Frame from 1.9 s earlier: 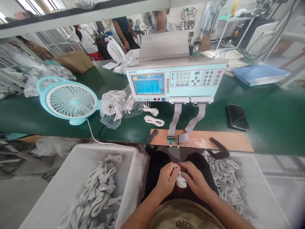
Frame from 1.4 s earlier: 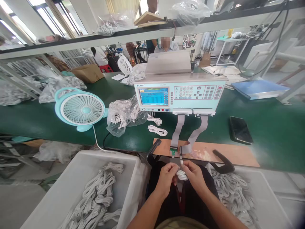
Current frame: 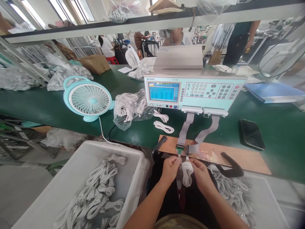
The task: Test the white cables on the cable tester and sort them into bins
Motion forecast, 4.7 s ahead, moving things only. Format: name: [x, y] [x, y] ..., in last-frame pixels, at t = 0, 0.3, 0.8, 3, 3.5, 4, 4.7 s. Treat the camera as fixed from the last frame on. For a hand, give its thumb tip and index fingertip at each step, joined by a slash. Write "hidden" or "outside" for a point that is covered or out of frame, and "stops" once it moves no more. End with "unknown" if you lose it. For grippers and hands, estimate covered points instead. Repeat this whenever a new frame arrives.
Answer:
coiled white cable: [187, 173] [188, 173] [187, 172] hidden hidden [186, 171] [192, 184]
coiled white cable: hidden hidden hidden hidden hidden [89, 213] [186, 192]
coiled white cable: hidden hidden hidden hidden hidden outside [180, 204]
left hand: [180, 158]/[181, 166] [180, 159]/[182, 165] [181, 158]/[183, 164] outside outside [96, 190]/[96, 185] [184, 166]/[183, 172]

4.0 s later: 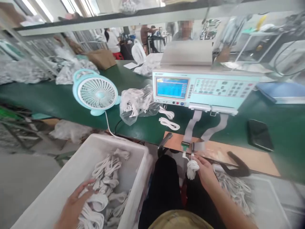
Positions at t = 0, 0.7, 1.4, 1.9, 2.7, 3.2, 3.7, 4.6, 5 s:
coiled white cable: [192, 169] [198, 181] hidden hidden hidden hidden hidden hidden hidden
coiled white cable: [97, 202] [192, 189] [214, 188] [207, 188] [195, 173] [193, 171] [192, 170] [192, 172] [192, 173]
coiled white cable: [91, 218] [185, 200] [187, 203] [188, 199] [190, 193] [185, 187] [176, 183] [185, 182] [188, 182]
left hand: [104, 181]/[103, 176] [190, 163]/[189, 170] [197, 178]/[198, 174] [202, 198]/[205, 198] [189, 163]/[189, 165] [189, 160]/[188, 163] [187, 159]/[186, 165] [186, 156]/[186, 164] [187, 155]/[190, 157]
right hand: [192, 157]/[190, 158] [200, 168]/[202, 175] [212, 187]/[204, 187] [205, 180]/[197, 177] [197, 163]/[195, 166] [194, 160]/[192, 164] [194, 160]/[193, 164] [192, 158]/[189, 159] [193, 158]/[191, 161]

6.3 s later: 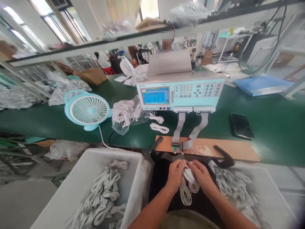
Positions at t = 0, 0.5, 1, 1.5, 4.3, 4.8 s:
coiled white cable: [185, 191] [200, 193] [186, 186] [183, 169] [177, 166] [178, 164]
left hand: [183, 160]/[186, 165] [194, 167]/[193, 172] [187, 176]/[185, 177] [180, 161]/[179, 163] unknown
right hand: [192, 163]/[194, 170] [198, 185]/[194, 191] [189, 178]/[186, 181] [183, 158]/[182, 162] [180, 155]/[180, 159] [181, 155]/[183, 162]

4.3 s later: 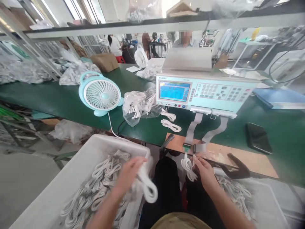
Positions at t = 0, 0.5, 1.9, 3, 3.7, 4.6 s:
coiled white cable: hidden [192, 183] [207, 185] [196, 170] stops
coiled white cable: hidden [176, 183] [181, 183] [182, 189] [179, 177] [184, 181]
right hand: [193, 157]/[191, 161] [196, 158]/[196, 165] [206, 179]/[198, 179] [196, 158]/[195, 164] [196, 155]/[194, 159] [196, 157]/[192, 158]

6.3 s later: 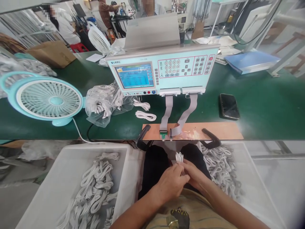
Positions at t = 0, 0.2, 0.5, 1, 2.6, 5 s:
coiled white cable: [180, 162] [180, 161] [169, 172] [165, 173] [171, 155] [169, 155]
left hand: [183, 181]/[187, 180] [183, 181]/[185, 181] [167, 158]/[167, 162] [167, 154]/[165, 159] [163, 143]/[167, 148] [72, 179]/[75, 181]
right hand: [178, 161]/[178, 163] [178, 161]/[177, 165] [176, 167]/[174, 160] unknown

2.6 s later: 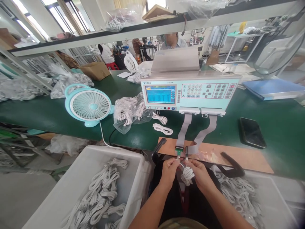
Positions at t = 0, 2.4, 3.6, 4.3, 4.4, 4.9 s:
coiled white cable: hidden [94, 192] [195, 196] [200, 185] [199, 186] [191, 196]
coiled white cable: hidden [85, 206] [187, 211] [180, 190] stops
left hand: [179, 160]/[182, 166] [93, 179]/[94, 182] [191, 171]/[194, 185] [191, 194]/[190, 177] [192, 193]/[193, 185] [191, 183]/[190, 188]
right hand: [186, 161]/[185, 164] [184, 161]/[184, 161] [208, 208]/[196, 192] [212, 182]/[207, 184] [209, 182]/[204, 185] [191, 186]/[191, 190]

